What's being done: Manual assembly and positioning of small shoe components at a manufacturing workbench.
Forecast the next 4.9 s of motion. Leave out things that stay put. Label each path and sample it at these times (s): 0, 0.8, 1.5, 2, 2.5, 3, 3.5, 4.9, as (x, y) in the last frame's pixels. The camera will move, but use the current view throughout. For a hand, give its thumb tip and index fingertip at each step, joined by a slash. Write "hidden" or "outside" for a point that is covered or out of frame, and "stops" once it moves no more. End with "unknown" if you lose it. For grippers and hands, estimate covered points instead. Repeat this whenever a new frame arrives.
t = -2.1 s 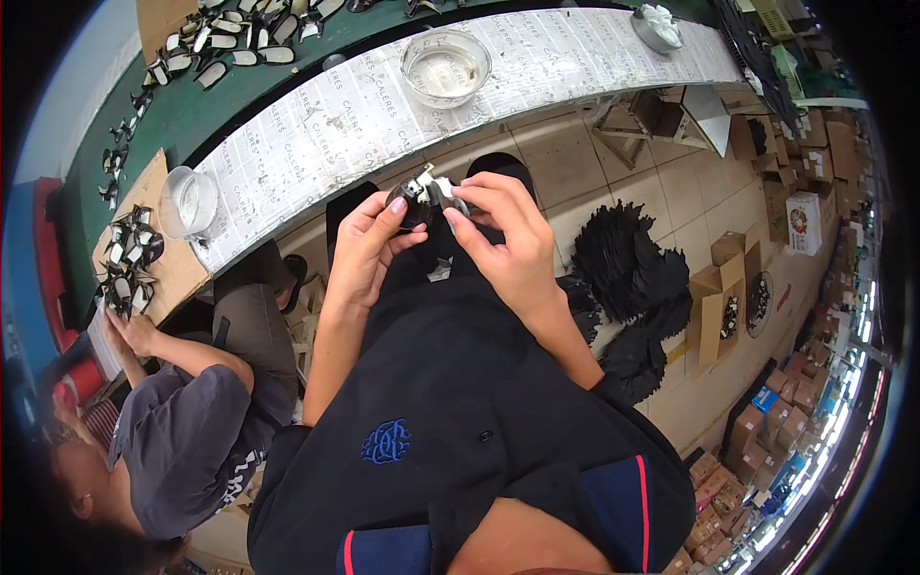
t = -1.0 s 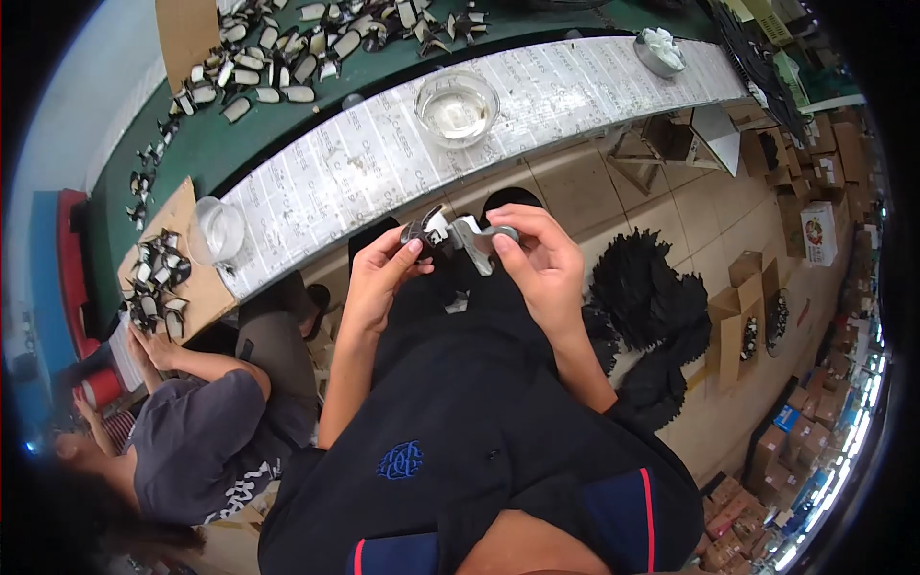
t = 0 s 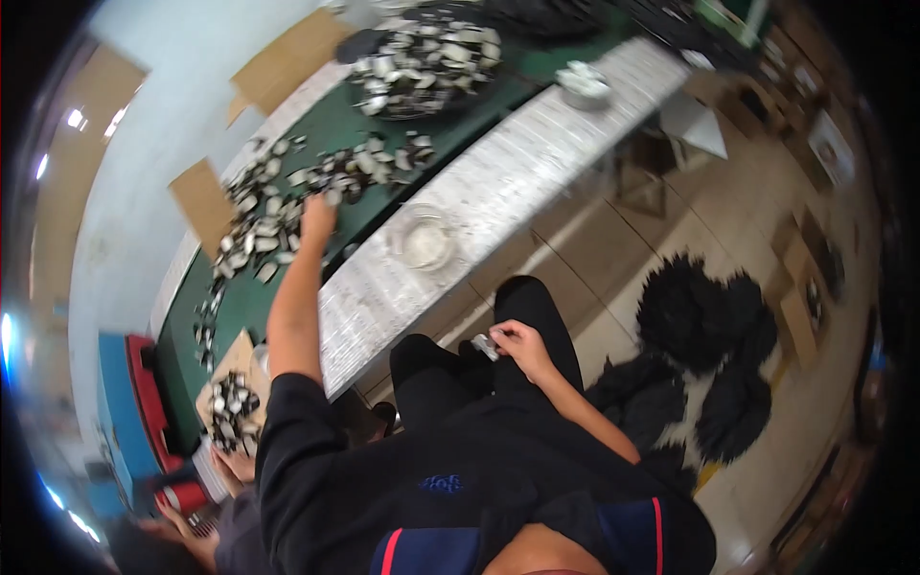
small gray metal tool with white pad: (486, 345) (504, 333) (492, 334) (436, 339) (427, 345) (433, 347) (438, 341) (445, 346)
black and white shoe heel: (331, 197) (353, 310) (350, 325) (410, 337) (423, 341) (427, 340) (430, 341) (422, 356)
left hand: (346, 201)/(337, 193) (367, 324)/(352, 314) (360, 321)/(348, 319) (401, 349)/(396, 331) (418, 356)/(417, 337) (423, 354)/(423, 336) (424, 354)/(427, 338) (408, 371)/(416, 356)
right hand: (500, 333)/(497, 331) (514, 321)/(510, 320) (506, 321)/(502, 319) (450, 342)/(447, 326) (440, 365)/(427, 353) (444, 360)/(438, 346) (454, 348)/(448, 332) (460, 345)/(456, 329)

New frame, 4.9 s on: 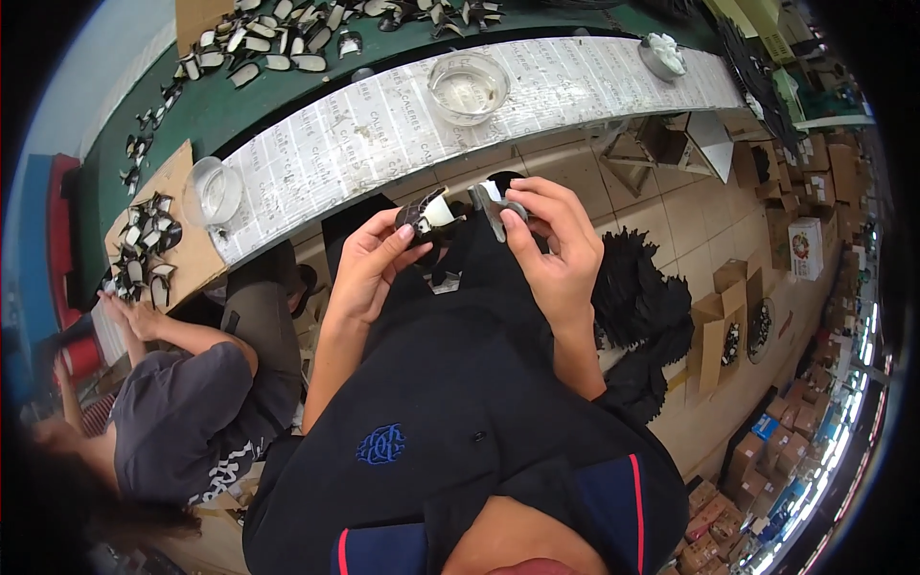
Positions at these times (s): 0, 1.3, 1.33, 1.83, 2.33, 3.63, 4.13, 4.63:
small gray metal tool with white pad: (492, 207) (449, 209) (449, 209) (457, 195) (457, 199) (489, 193) (459, 230) (459, 225)
black and white shoe heel: (427, 214) (415, 204) (417, 203) (426, 194) (428, 196) (439, 196) hidden hidden
left hand: (405, 228)/(416, 213) (399, 217)/(407, 208) (400, 215)/(408, 206) (408, 206)/(414, 199) stops
right hand: (510, 212)/(516, 191) (459, 222)/(467, 197) (458, 222)/(466, 198) (465, 213)/(472, 189) (465, 219)/(471, 195) (509, 196)/(509, 176) (476, 219)/(470, 215) (477, 215)/(468, 214)

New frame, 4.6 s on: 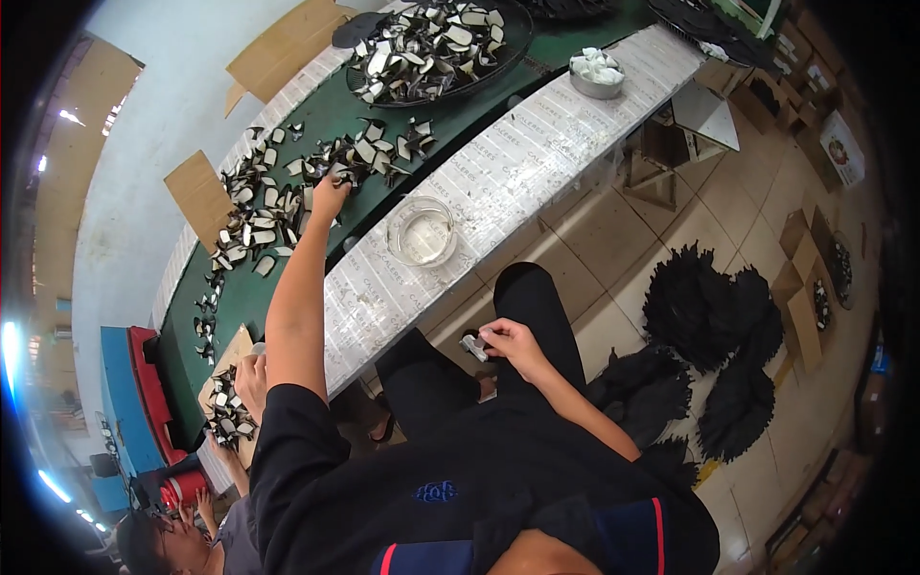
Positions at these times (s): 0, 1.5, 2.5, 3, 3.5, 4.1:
small gray metal tool with white pad: (474, 345) (410, 356) (418, 369) (414, 358) (433, 331) (427, 351)
black and white shoe heel: (342, 177) (406, 343) (412, 349) stops
left hand: (348, 183)/(338, 180) (400, 360)/(408, 344) (405, 362)/(414, 349) (415, 364)/(419, 342) (408, 362)/(415, 344) (400, 363)/(413, 350)
right hand: (486, 331)/(481, 331) (426, 372)/(412, 360) (434, 371)/(427, 353) (431, 369)/(419, 355) (445, 341)/(440, 325) (441, 354)/(435, 337)

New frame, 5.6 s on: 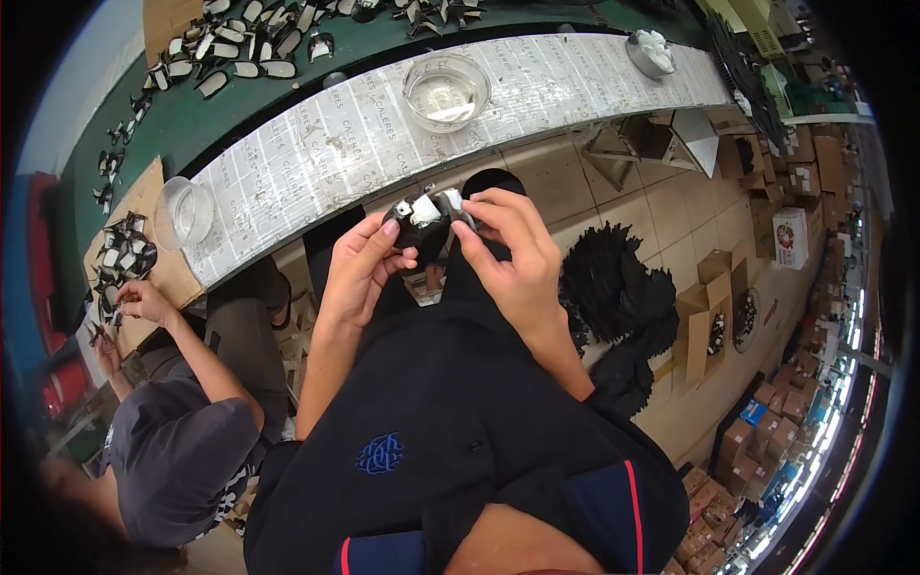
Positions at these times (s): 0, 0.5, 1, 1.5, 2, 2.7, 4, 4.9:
small gray metal tool with white pad: (454, 208) (499, 209) (461, 238) (459, 234) (456, 233) (531, 52) (519, 42) (528, 48)
black and white shoe heel: (415, 217) (391, 246) (368, 239) hidden hidden hidden hidden hidden
black and white shoe heel: hidden hidden hidden hidden hidden outside (499, 204) (513, 276)
left hand: (389, 222)/(407, 217) (367, 262)/(406, 236) (367, 256)/(399, 215) outside (311, 12)/(303, 4) outside (484, 205)/(444, 118) (475, 310)/(476, 245)
right hand: (465, 227)/(475, 204) (513, 212)/(518, 196) (469, 231)/(469, 227) (471, 226)/(470, 225) (468, 226)/(467, 224) (555, 58)/(547, 55) (540, 40)/(536, 43) (546, 44)/(543, 46)

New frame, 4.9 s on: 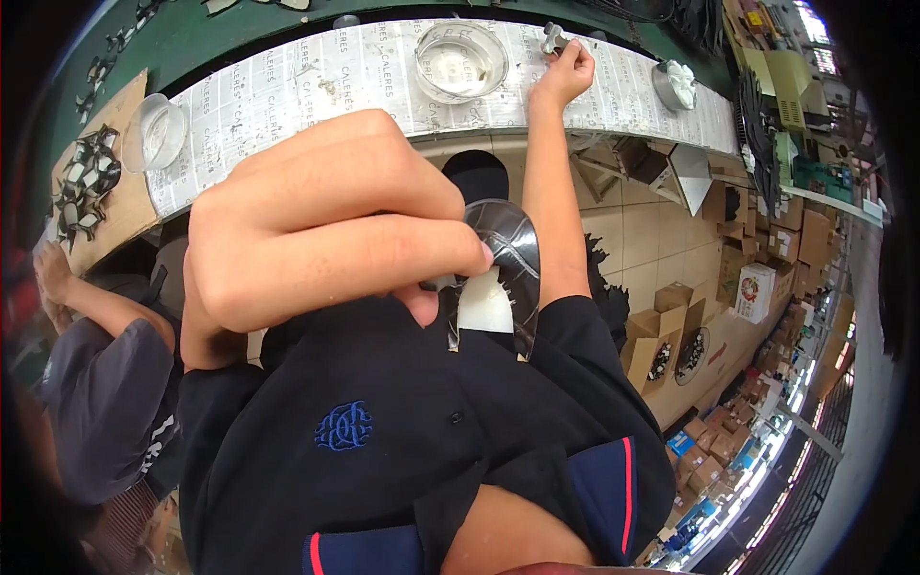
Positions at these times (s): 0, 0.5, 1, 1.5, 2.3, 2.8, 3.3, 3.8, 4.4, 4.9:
small gray metal tool with white pad: (555, 40) (552, 39) (556, 38) (557, 39) (552, 41) (541, 37) (559, 76) (451, 180) (413, 198) (406, 202)
black and white shoe heel: (493, 280) (493, 283) (478, 274) (475, 278) (308, 77) stops
black and white shoe heel: outside outside outside outside outside outside (321, 131) (338, 139) (382, 164) (387, 171)
left hand: (448, 317)/(468, 245) (459, 312)/(469, 217) (448, 323)/(459, 195) (446, 323)/(461, 202) (321, 48)/(302, 24) outside (323, 138)/(311, 129) (328, 156)/(328, 129) (362, 184)/(361, 159) (369, 190)/(371, 166)
right hand: (575, 42)/(571, 44) (576, 42)/(569, 43) (579, 40)/(571, 41) (579, 42)/(573, 41) (576, 46)/(569, 46) (565, 43)/(558, 43) (583, 88)/(578, 83) (480, 191)/(483, 173) (414, 230)/(423, 213) (416, 227)/(428, 214)

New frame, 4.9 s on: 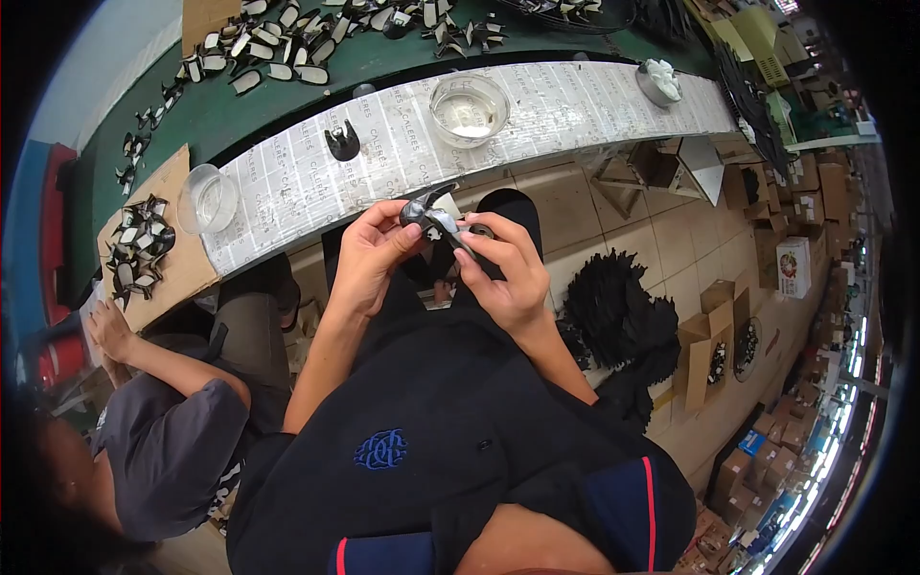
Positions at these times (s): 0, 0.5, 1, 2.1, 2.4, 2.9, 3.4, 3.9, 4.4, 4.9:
small gray metal tool with white pad: (450, 229) (475, 215) (463, 213) (465, 226) (467, 219) (493, 217) (535, 206) (512, 222) (521, 57) (524, 60)
black and white shoe heel: (428, 211) (435, 213) (436, 220) (432, 214) (432, 211) (437, 215) (420, 151) hidden hidden hidden
black and white shoe heel: hidden hidden hidden hidden hidden hidden hidden hidden (249, 19) outside
left hand: (416, 226)/(415, 208) (418, 226)/(418, 212) (427, 233)/(423, 216) (413, 225)/(417, 220) (412, 224)/(416, 216) (407, 222)/(415, 221) (405, 165)/(392, 155) outside (256, 22)/(252, 21) outside
right hand: (462, 250)/(469, 234) (489, 236)/(496, 216) (475, 234)/(481, 214) (477, 247)/(489, 222) (478, 239)/(487, 218) (499, 233)/(515, 212) (542, 218)/(552, 205) (525, 224)/(529, 211) (538, 59)/(532, 55) (542, 60)/(534, 57)

